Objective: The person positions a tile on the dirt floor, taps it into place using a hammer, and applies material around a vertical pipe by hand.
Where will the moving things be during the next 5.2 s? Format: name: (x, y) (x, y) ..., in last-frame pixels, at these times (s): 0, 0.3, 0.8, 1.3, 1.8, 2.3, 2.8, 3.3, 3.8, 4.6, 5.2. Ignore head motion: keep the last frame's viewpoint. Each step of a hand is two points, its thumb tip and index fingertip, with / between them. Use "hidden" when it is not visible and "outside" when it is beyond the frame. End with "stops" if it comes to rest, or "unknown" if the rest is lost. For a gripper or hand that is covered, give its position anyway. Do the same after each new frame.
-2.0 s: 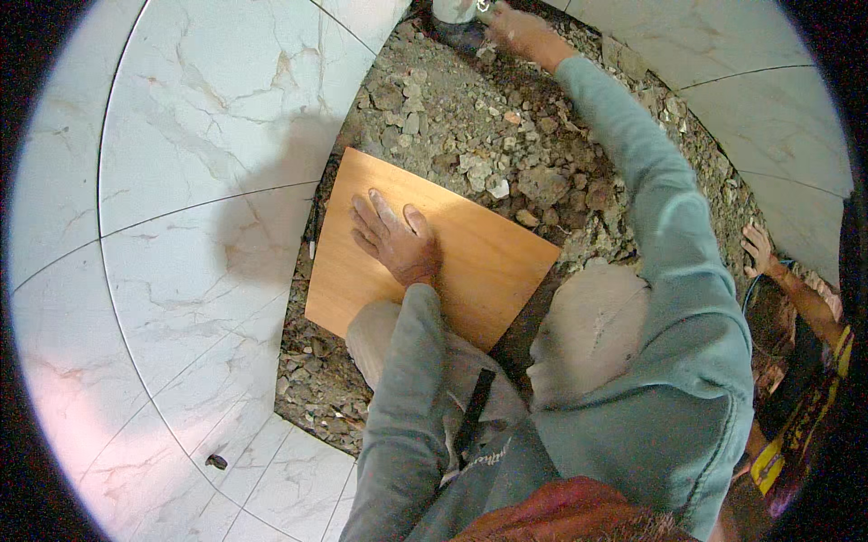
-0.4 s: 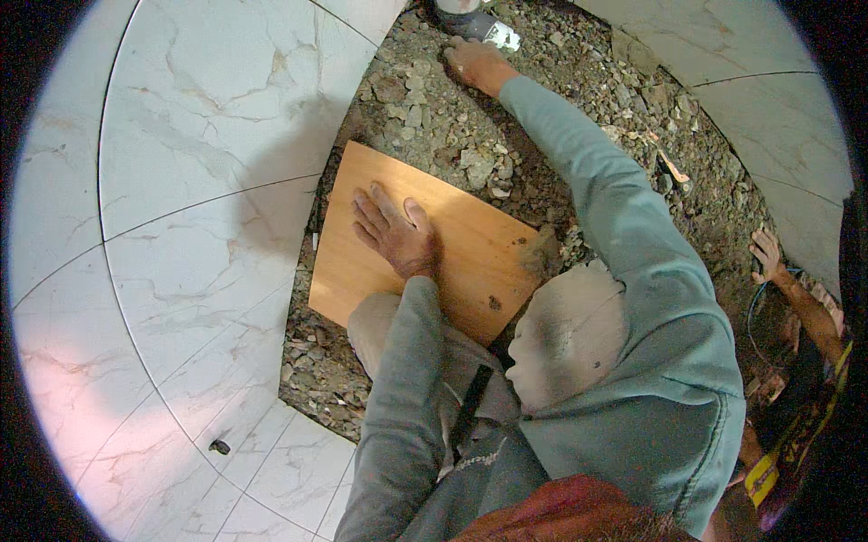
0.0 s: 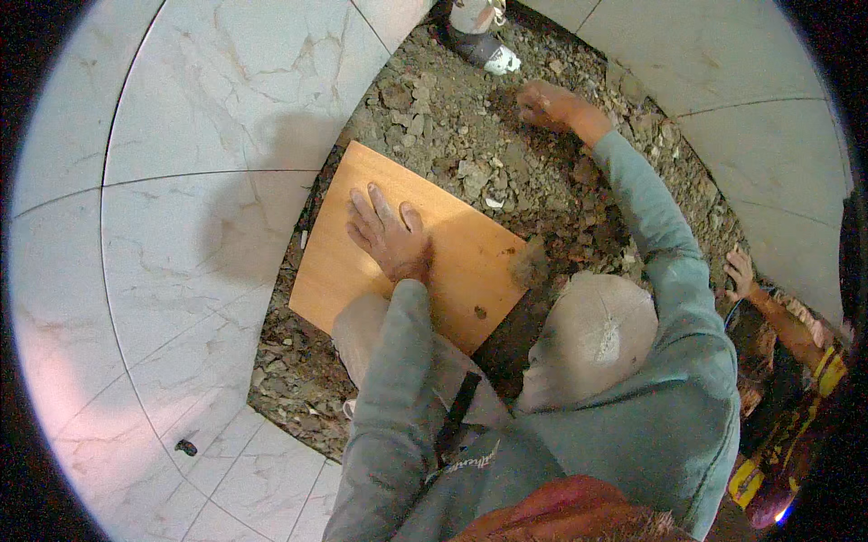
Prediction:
right hand: (518, 113)/(522, 109) (510, 28)/(512, 9) (455, 1)/outside outside outside outside (439, 13)/outside (441, 14)/outside (442, 10)/outside stops

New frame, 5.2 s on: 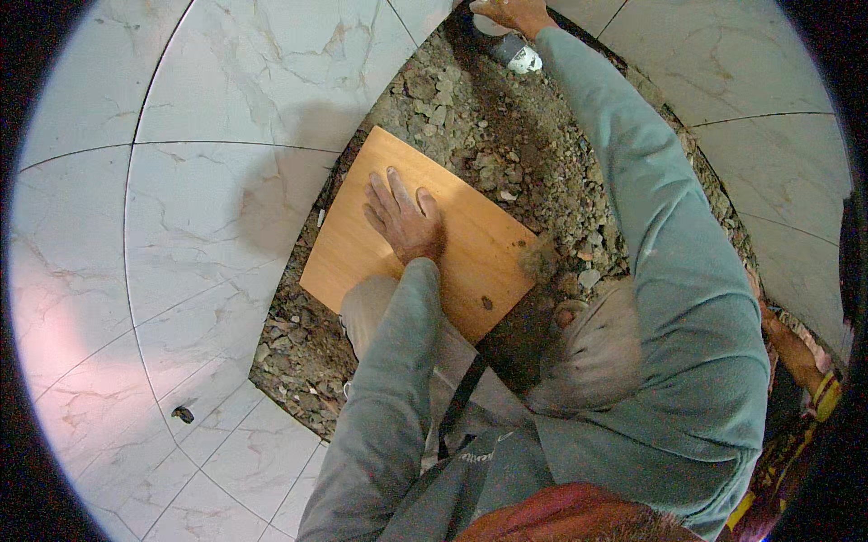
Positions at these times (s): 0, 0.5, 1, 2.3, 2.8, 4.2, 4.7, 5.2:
white pipe with cloth plug and grey elbow: (492, 26) (491, 25) (491, 25) (492, 27) (491, 27) (489, 28) (504, 47) (491, 35)

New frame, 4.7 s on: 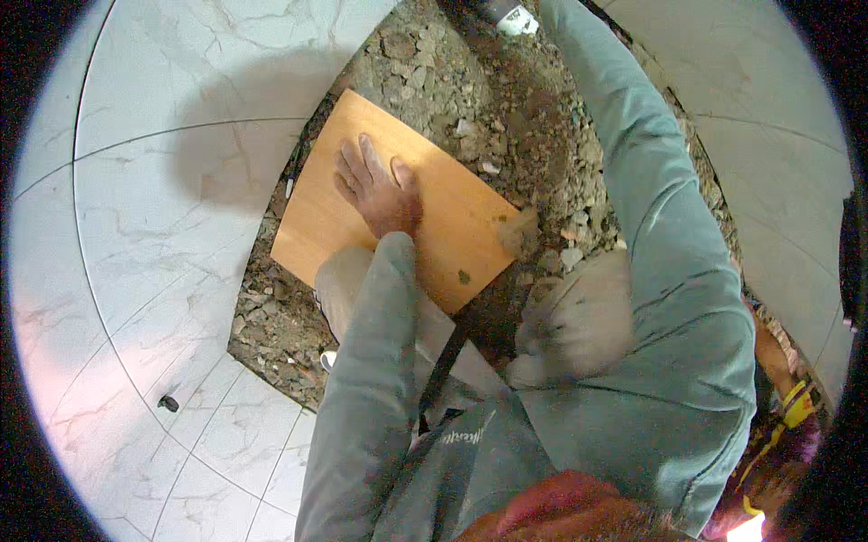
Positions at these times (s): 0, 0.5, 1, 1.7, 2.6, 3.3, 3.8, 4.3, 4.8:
white pipe with cloth plug and grey elbow: (496, 7) outside (495, 5) outside outside outside outside outside (493, 2)

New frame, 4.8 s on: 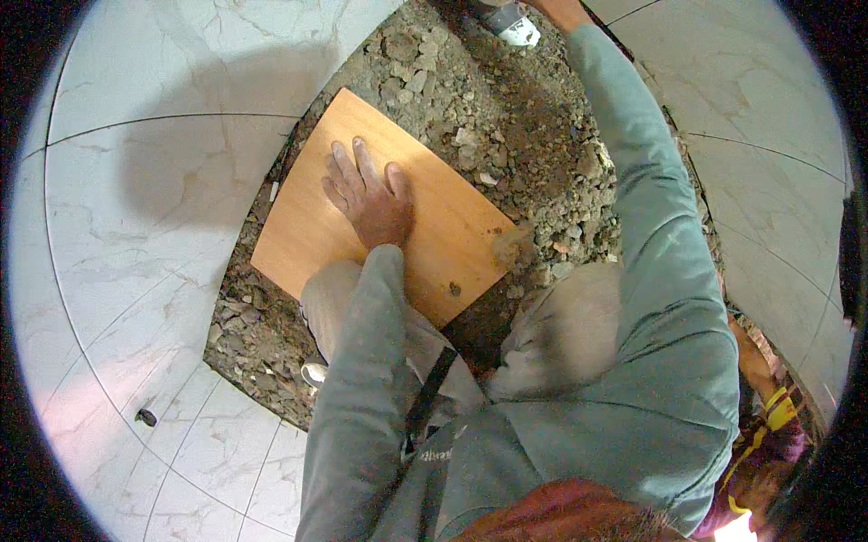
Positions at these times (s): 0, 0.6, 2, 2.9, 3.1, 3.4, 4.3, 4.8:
hammer with orange and black handle: hidden hidden hidden hidden hidden hidden (696, 207) (533, 43)
grey-brown concrete chunk: (513, 247) (513, 247) hidden (504, 209) (555, 218) hidden hidden hidden
left hand: (390, 166)/(356, 141) (390, 168)/(357, 142) (442, 233)/(433, 191) (480, 222)/(488, 191) (498, 250)/(508, 224) (478, 251)/(486, 227) (343, 202)/(313, 190) (347, 205)/(314, 196)
right hand: outside outside (588, 327)/(593, 321) (585, 294)/(594, 283) (622, 289)/(631, 279) (632, 159)/(645, 152) (687, 260)/(704, 243) (569, 90)/(575, 71)

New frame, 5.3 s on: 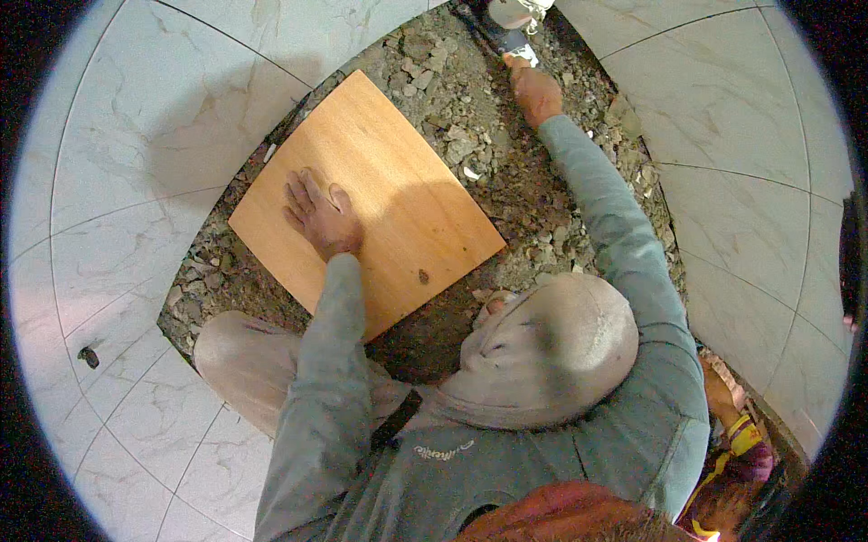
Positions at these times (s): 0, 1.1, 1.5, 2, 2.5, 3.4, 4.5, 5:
hammer with orange and black handle: (494, 41) (507, 52) (499, 61) (627, 273) hidden hidden hidden hidden
right hand: (516, 73)/(515, 67) (536, 93)/(537, 76) (516, 90)/(523, 75) (641, 314)/(637, 297) (460, 40)/(465, 30) (518, 82)/(517, 74) (540, 43)/(536, 33) (526, 39)/(519, 25)

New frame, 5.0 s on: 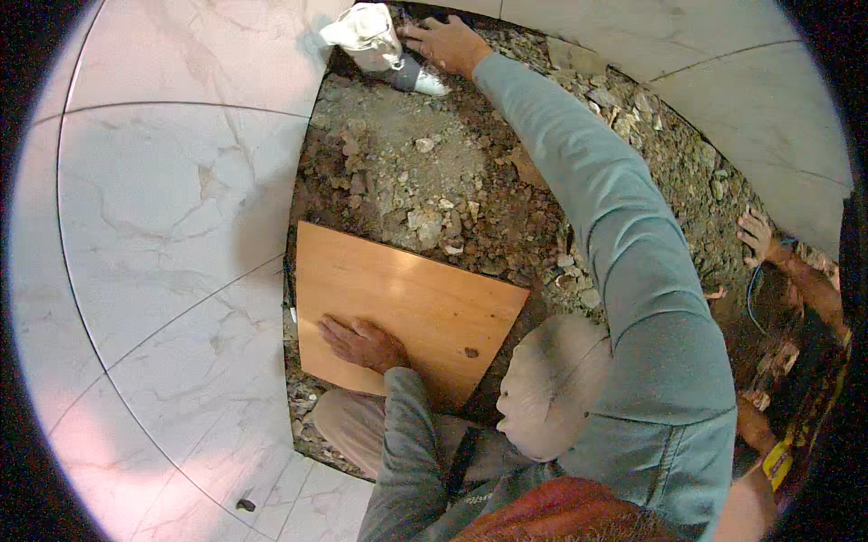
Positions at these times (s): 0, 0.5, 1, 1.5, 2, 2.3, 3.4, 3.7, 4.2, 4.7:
right hand: (426, 49)/(410, 40) (411, 40)/(391, 39) (407, 43)/(407, 38) (405, 42)/(414, 43) (411, 35)/(420, 33) (481, 74)/(481, 56) (442, 48)/(426, 27) (427, 55)/(411, 29) (483, 71)/(486, 66) (445, 39)/(428, 28)

